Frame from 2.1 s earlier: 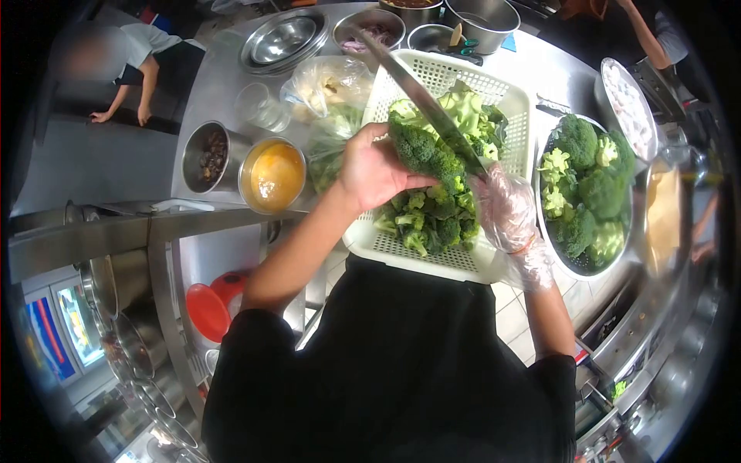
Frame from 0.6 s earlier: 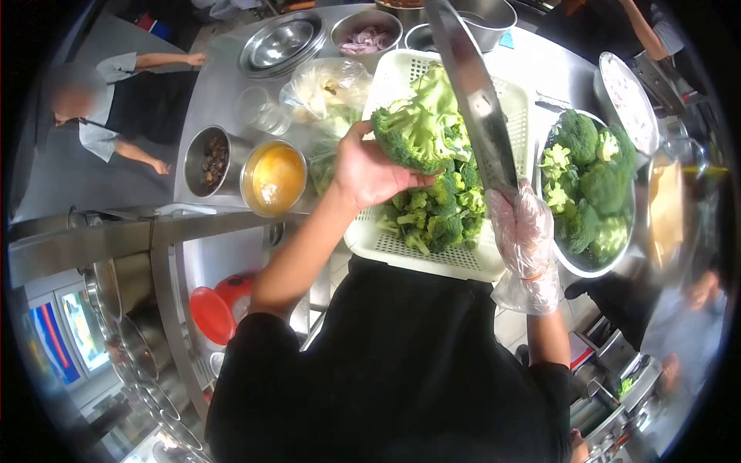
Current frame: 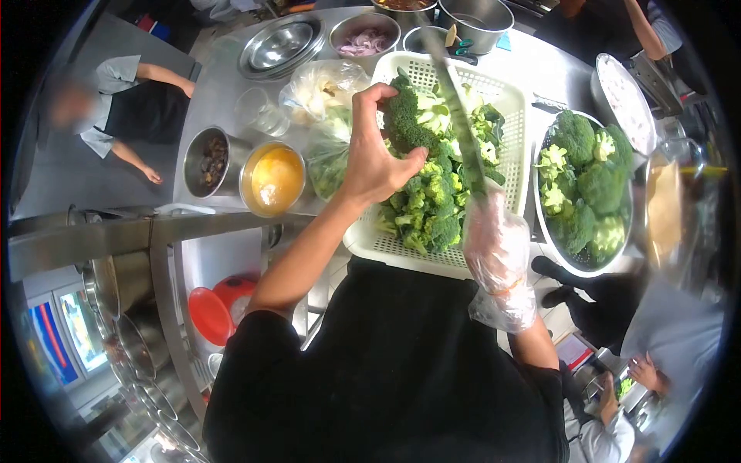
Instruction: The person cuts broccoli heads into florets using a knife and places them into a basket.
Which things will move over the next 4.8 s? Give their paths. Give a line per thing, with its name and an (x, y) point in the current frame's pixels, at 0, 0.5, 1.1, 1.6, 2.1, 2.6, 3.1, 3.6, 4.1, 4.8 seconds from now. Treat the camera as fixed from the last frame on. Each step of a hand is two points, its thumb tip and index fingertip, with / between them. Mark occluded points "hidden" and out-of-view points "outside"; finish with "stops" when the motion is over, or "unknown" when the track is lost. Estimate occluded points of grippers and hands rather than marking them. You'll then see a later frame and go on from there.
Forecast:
large knife with orange handle: (465, 145) (453, 169) (450, 161) (447, 161) (447, 161) (447, 161) (447, 161) (447, 161) (445, 162) (471, 167)
broccoli head: (411, 119) (420, 134) (480, 150) (373, 127) (374, 171) (428, 157) (423, 156) (382, 155) (370, 149) (349, 142)
left hand: (421, 150)/(393, 95) (426, 158)/(401, 107) (463, 181)/(455, 110) (322, 128)/(367, 105) (333, 167)/(369, 150) (413, 171)/(417, 140) (417, 178)/(403, 135) (368, 162)/(376, 139) (352, 172)/(377, 137) (354, 163)/(331, 132)
right hand: (478, 211)/(488, 179) (469, 226)/(474, 211) (458, 197)/(459, 177) (491, 156)/(491, 123) (469, 115)/(460, 86) (570, 191)/(590, 169) (425, 183)/(446, 131) (440, 162)/(459, 103) (448, 231)/(457, 183) (496, 226)/(488, 184)

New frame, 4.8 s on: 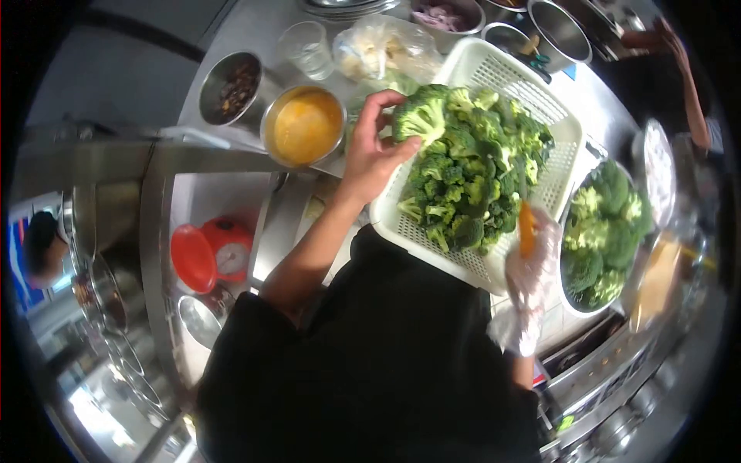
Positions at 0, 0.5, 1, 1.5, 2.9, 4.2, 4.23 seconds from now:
large knife with orange handle: (523, 185) (546, 205) (502, 228) (510, 229) (516, 220) (567, 157) (566, 155)
broccoli head: (421, 117) (425, 111) (439, 114) (511, 159) (469, 139) (516, 182) (517, 181)
left hand: (420, 142)/(403, 98) (424, 139)/(413, 96) (438, 140)/(434, 99) (478, 196)/(505, 192) (445, 123)/(452, 117) (503, 135)/(535, 150) (513, 145)/(538, 154)
right hand: (527, 249)/(535, 208) (534, 255)/(534, 251) (524, 284)/(525, 271) (520, 261)/(524, 246) (507, 279)/(505, 270) (517, 230)/(537, 219) (517, 229)/(533, 218)

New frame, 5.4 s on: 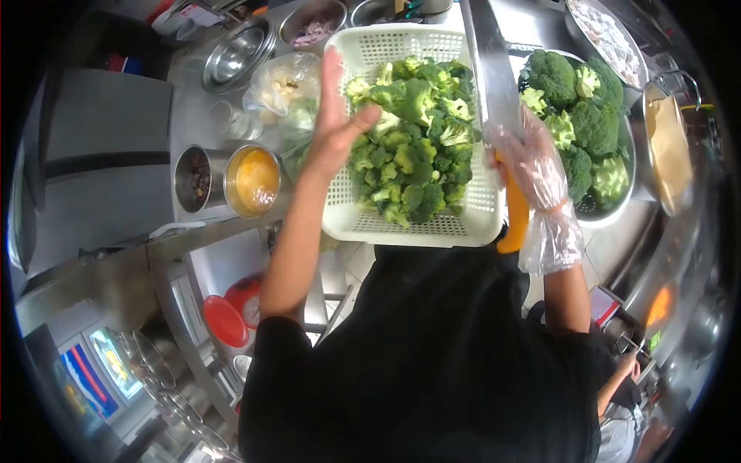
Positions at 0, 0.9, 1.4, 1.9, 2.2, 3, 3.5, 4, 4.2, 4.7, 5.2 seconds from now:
large knife with orange handle: (500, 116) (543, 235) (548, 236) (542, 139) (470, 68) (643, 137) (644, 112) (458, 90) (467, 95) (447, 140) (417, 95)
broccoli head with leafy stalk: (594, 125) (600, 132) (633, 91) (412, 133) (368, 124) (603, 134) (584, 123) (412, 143) (380, 132) (369, 131) (341, 128)
left hand: (391, 106)/(339, 46) (594, 137)/(625, 131) (657, 112)/(655, 47) (390, 175)/(388, 131) (330, 150)/(334, 110) (605, 116)/(596, 104) (604, 174)/(576, 73) (439, 183)/(396, 135) (376, 179)/(384, 148) (351, 153)/(369, 154) (317, 153)/(290, 100)
right hand: (494, 132)/(484, 122) (559, 272)/(560, 256) (566, 272)/(566, 255) (555, 208)/(558, 198) (492, 145)/(493, 126) (635, 179)/(643, 166) (633, 167)/(642, 150) (503, 149)/(499, 125) (489, 148)/(476, 129) (462, 163)/(445, 144) (438, 153)/(444, 132)

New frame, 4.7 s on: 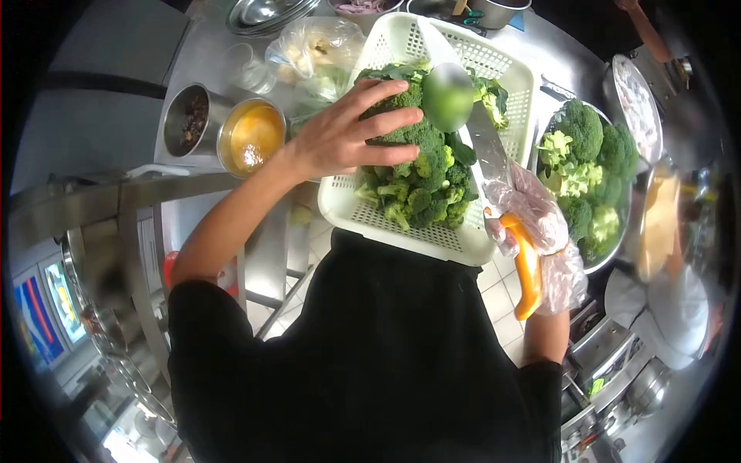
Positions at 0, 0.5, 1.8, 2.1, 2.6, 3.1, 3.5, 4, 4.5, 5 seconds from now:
large knife with orange handle: (489, 162) (477, 109) (447, 94) (484, 101) (504, 130) (497, 116) (453, 109) (467, 113) (457, 117) (487, 121)
broccoli head with leafy stalk: (408, 125) (377, 110) (385, 90) (380, 86) (367, 99) (378, 78) (378, 88) (382, 84) (394, 98) (344, 65)
left hand: (383, 141)/(408, 150) (355, 132)/(336, 64) (382, 135)/(370, 70) (360, 113)/(376, 105) (350, 116)/(366, 74) (375, 110)/(344, 46) (377, 127)/(349, 58) (371, 124)/(352, 60) (377, 126)/(380, 71) (312, 50)/(326, 31)
right hand: (499, 190)/(482, 164) (481, 174)/(491, 154) (447, 154)/(448, 141) (468, 156)/(466, 146) (493, 169)/(489, 166) (469, 176)/(472, 166) (451, 178)/(453, 168) (456, 196)/(467, 171) (440, 183)/(451, 154) (488, 179)/(499, 161)

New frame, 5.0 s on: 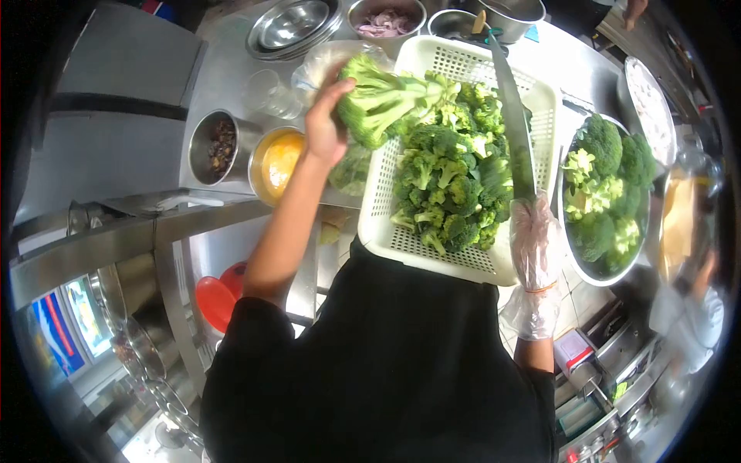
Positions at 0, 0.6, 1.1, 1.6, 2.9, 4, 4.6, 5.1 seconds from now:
large knife with orange handle: (519, 150) (462, 99) (466, 97) (491, 115) (585, 151) (621, 264) (644, 252) (651, 281)
broccoli head with leafy stalk: (382, 100) (420, 120) (422, 107) (442, 116) (525, 93) (636, 223) (622, 211) (606, 233)
left hand: (350, 85)/(360, 62) (380, 95)/(425, 92) (377, 79)/(421, 79) (409, 78)/(435, 77) (514, 107)/(515, 50) (626, 232)/(646, 210) (635, 203)/(635, 168) (624, 240)/(622, 215)
right hand: (522, 207)/(531, 189) (489, 164)/(493, 149) (478, 162)/(483, 157) (493, 176)/(490, 153) (569, 223)/(583, 205) (608, 306)/(615, 295) (630, 285)/(629, 277) (634, 309)/(632, 301)

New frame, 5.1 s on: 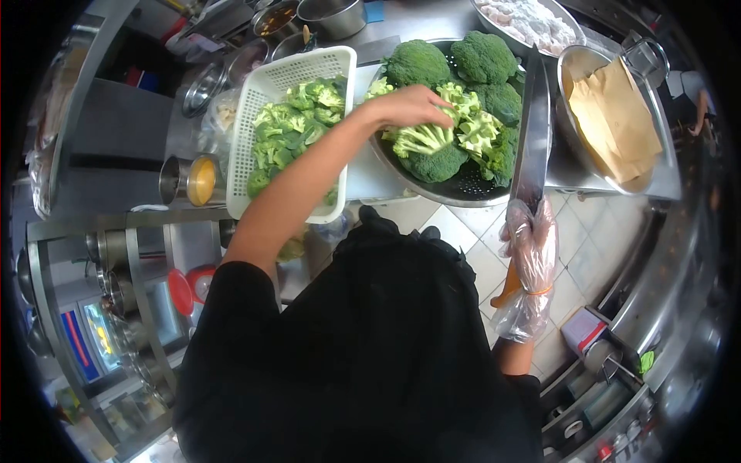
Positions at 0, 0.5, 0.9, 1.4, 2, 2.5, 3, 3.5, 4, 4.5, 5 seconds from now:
large knife with orange handle: (533, 162) (381, 122) (270, 148) (254, 159) (274, 144) (268, 140) (273, 152) (281, 134) (272, 149) (279, 152) (270, 154)
broccoli head with leafy stalk: (423, 135) (241, 141) (219, 139) (203, 137) (222, 125) (223, 117) (222, 120) (221, 127) (242, 120) (230, 111) (218, 115)
left hand: (447, 130)/(453, 112) (229, 116)/(250, 110) (204, 138)/(215, 128) (211, 146)/(199, 132) (225, 131)/(226, 112) (220, 122)/(217, 107) (226, 131)/(215, 114) (209, 124)/(225, 111) (232, 127)/(237, 110) (223, 123)/(225, 117) (221, 127)/(209, 118)
right hand: (520, 210)/(516, 202) (393, 177)/(395, 184) (282, 182)/(291, 172) (266, 178)/(269, 173) (283, 157)/(287, 146) (275, 173)/(280, 159) (283, 179)/(288, 166) (286, 168)/(296, 161) (273, 191)/(283, 191) (285, 196)/(292, 189) (282, 187)/(288, 176)

